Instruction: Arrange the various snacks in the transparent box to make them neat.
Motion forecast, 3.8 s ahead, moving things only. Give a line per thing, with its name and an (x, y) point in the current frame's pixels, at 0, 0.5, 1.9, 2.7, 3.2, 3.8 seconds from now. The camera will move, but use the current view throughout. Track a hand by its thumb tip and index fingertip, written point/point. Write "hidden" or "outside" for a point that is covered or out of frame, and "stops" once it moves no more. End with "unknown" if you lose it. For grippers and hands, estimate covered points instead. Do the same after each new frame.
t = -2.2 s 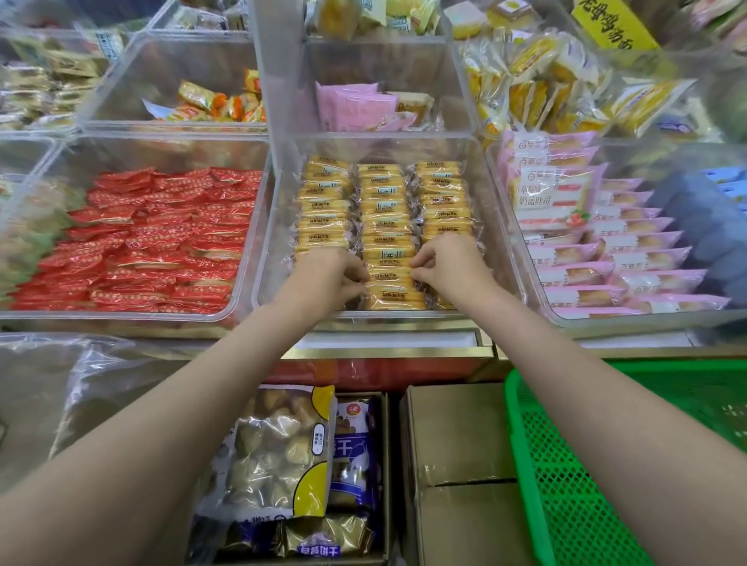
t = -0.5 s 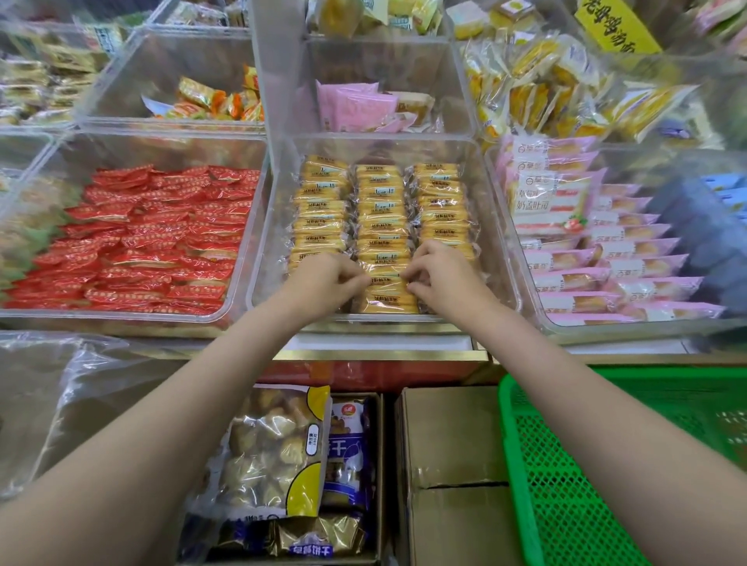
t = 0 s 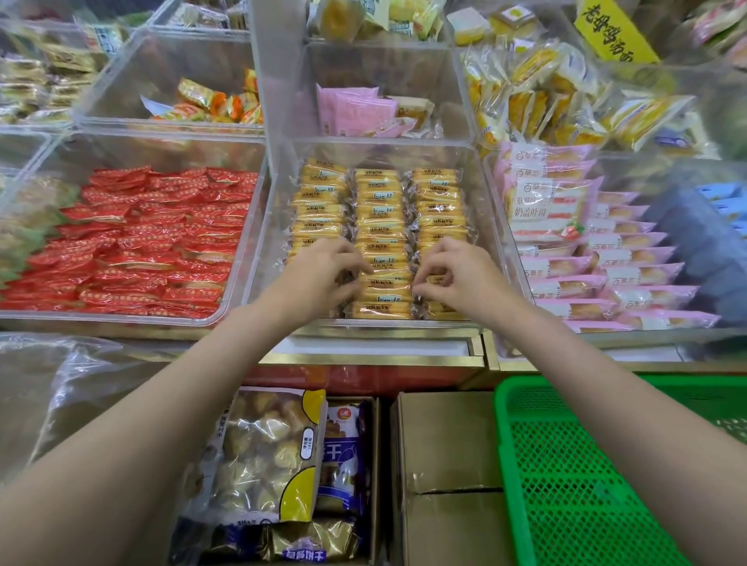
left hand: (366, 284)/(371, 269) (366, 269)/(368, 261) (322, 225)/(321, 210) (304, 201)/(312, 172) (309, 188)/(312, 156) (299, 192)/(308, 164)
right hand: (407, 286)/(409, 283) (387, 288)/(395, 268) (315, 202)/(316, 180) (330, 200)/(343, 195) (331, 195)/(327, 166) (343, 173)/(340, 155)

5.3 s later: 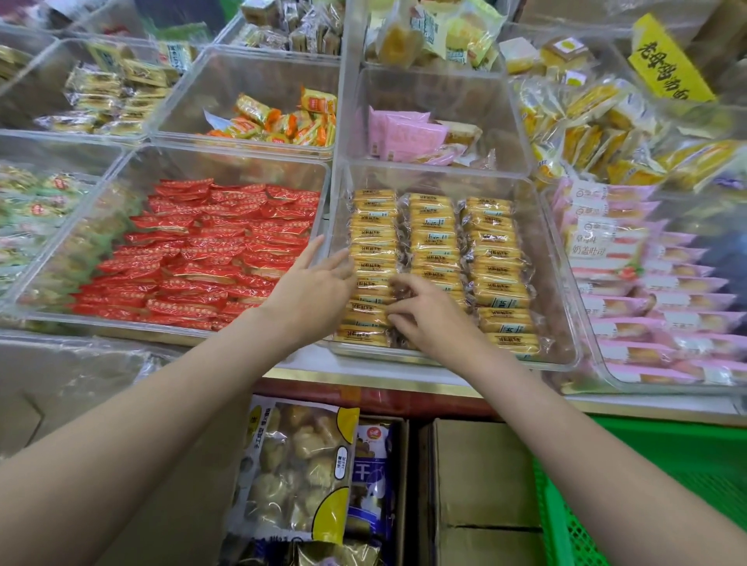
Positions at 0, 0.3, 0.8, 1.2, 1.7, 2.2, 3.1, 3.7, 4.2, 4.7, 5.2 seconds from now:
red snack packet: hidden hidden hidden hidden hidden hidden hidden hidden hidden (211, 274) (198, 281)
left hand: (343, 291)/(356, 267) (348, 296)/(358, 266) (407, 332)/(419, 295) (453, 346)/(409, 347) (381, 309)/(377, 290) (107, 291)/(153, 266) (205, 280)/(227, 274) (230, 276)/(253, 245) (219, 241)/(248, 227) (156, 225)/(187, 203) (157, 279)/(179, 274)
right hand: (387, 311)/(382, 301) (387, 305)/(390, 268) (458, 333)/(449, 308) (457, 321)/(446, 315) (471, 282)/(458, 282) (259, 297)/(253, 292) (231, 281)/(236, 263) (272, 290)/(279, 258) (271, 241)/(270, 241) (256, 224)/(274, 199) (186, 279)/(188, 275)

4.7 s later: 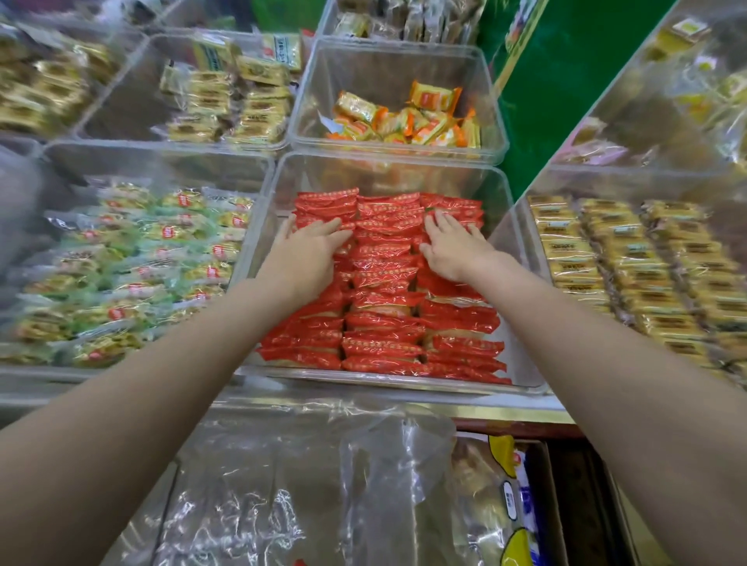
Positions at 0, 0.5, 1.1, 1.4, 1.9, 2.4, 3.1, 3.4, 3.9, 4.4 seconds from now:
red snack packet: (384, 300) (368, 309) hidden hidden hidden hidden (384, 309) stops
left hand: (326, 248)/(351, 220) (336, 310)/(353, 303) (285, 289)/(289, 283) (284, 287)/(286, 278) (294, 240)/(297, 239) (301, 233)/(303, 216) (334, 323)/(356, 295) (349, 299)/(371, 275) (336, 264)/(350, 248) (363, 285)/(383, 249)
right hand: (420, 240)/(428, 210) (368, 309)/(365, 304) (325, 298)/(327, 292) (321, 293)/(322, 291) (340, 260)/(324, 232) (417, 232)/(410, 198) (412, 303)/(393, 283) (401, 282)/(394, 280) (394, 272)/(389, 269) (411, 256)/(404, 255)

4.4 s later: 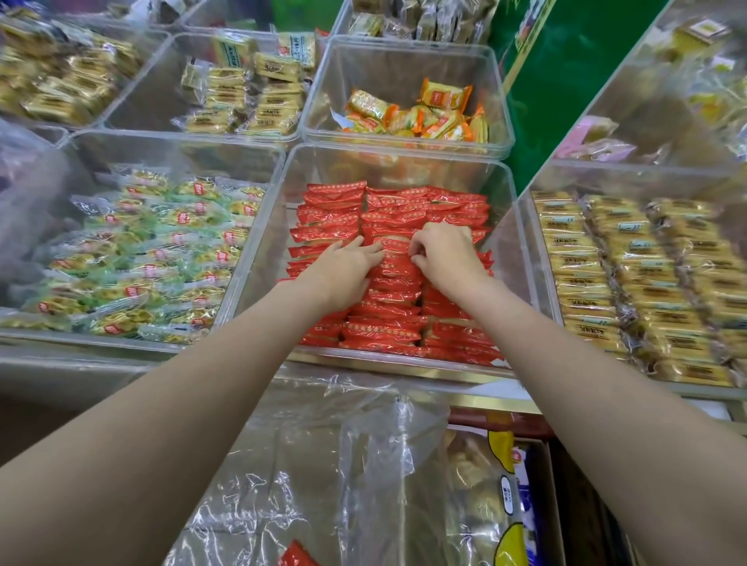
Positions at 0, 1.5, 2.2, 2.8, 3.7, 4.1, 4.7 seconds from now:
left hand: (366, 273)/(387, 239) (378, 230)/(380, 200) (365, 310)/(382, 299) (368, 306)/(375, 285) (123, 251)/(161, 252) (129, 315)/(147, 302) (160, 333)/(164, 331)
right hand: (414, 246)/(408, 246) (414, 218)/(419, 190) (443, 308)/(425, 281) (409, 308)/(401, 304) (173, 233)/(171, 237) (187, 326)/(192, 329) (197, 301)/(202, 293)

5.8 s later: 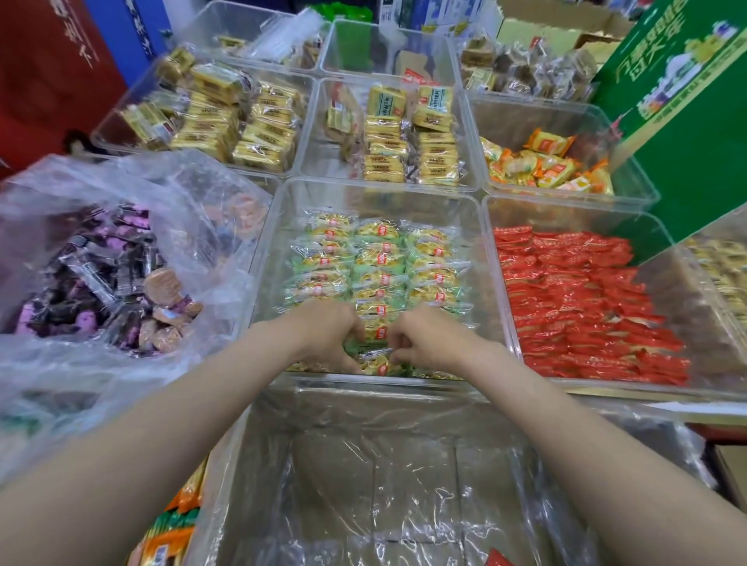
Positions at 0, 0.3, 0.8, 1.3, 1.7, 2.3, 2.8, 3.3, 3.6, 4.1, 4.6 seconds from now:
green and clear pastry packet: (373, 359) (377, 357) (368, 345) (373, 342) stops
left hand: (365, 370)/(362, 343) (370, 335)/(364, 323) (356, 338)/(360, 327) (359, 300)/(363, 287) (358, 280)/(365, 266) (361, 268)/(363, 262) (367, 278)/(356, 269) (345, 243)/(354, 224) (331, 233)/(339, 226) (328, 241)/(349, 227) (308, 301)/(315, 297)
right hand: (387, 357)/(394, 354) (390, 345)/(400, 348) (382, 349)/(380, 338) (382, 310)/(376, 293) (392, 286)/(381, 270) (389, 276)/(380, 271) (378, 281)/(386, 276) (381, 261)/(360, 237) (394, 243)/(377, 229) (380, 239)/(372, 245) (322, 308)/(324, 301)

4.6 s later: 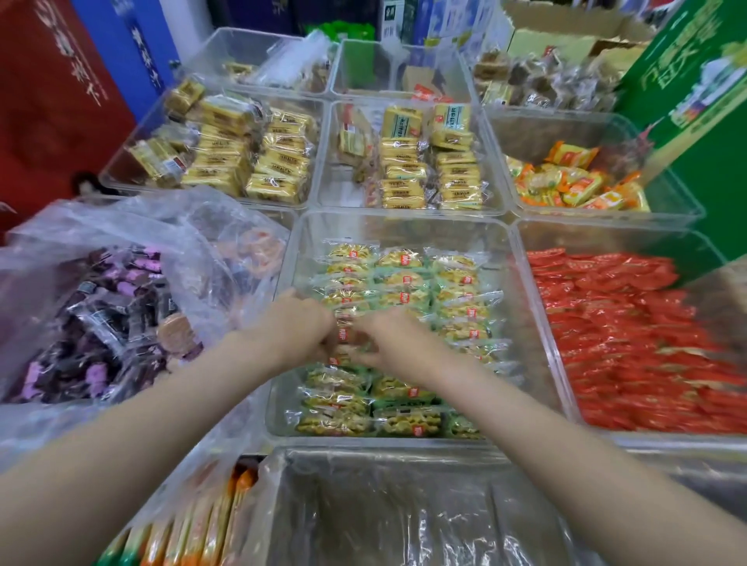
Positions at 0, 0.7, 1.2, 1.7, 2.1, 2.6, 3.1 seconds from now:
left hand: (333, 346)/(339, 341) (336, 323)/(333, 311) (319, 299)/(323, 300) (328, 297)/(341, 266) (346, 281)/(375, 241) (437, 373)/(449, 358) (414, 415)/(430, 407)
right hand: (349, 355)/(350, 346) (339, 354)/(349, 343) (365, 311)/(353, 288) (347, 295)/(354, 263) (442, 274)/(434, 244) (477, 341)/(462, 336) (484, 392)/(465, 360)

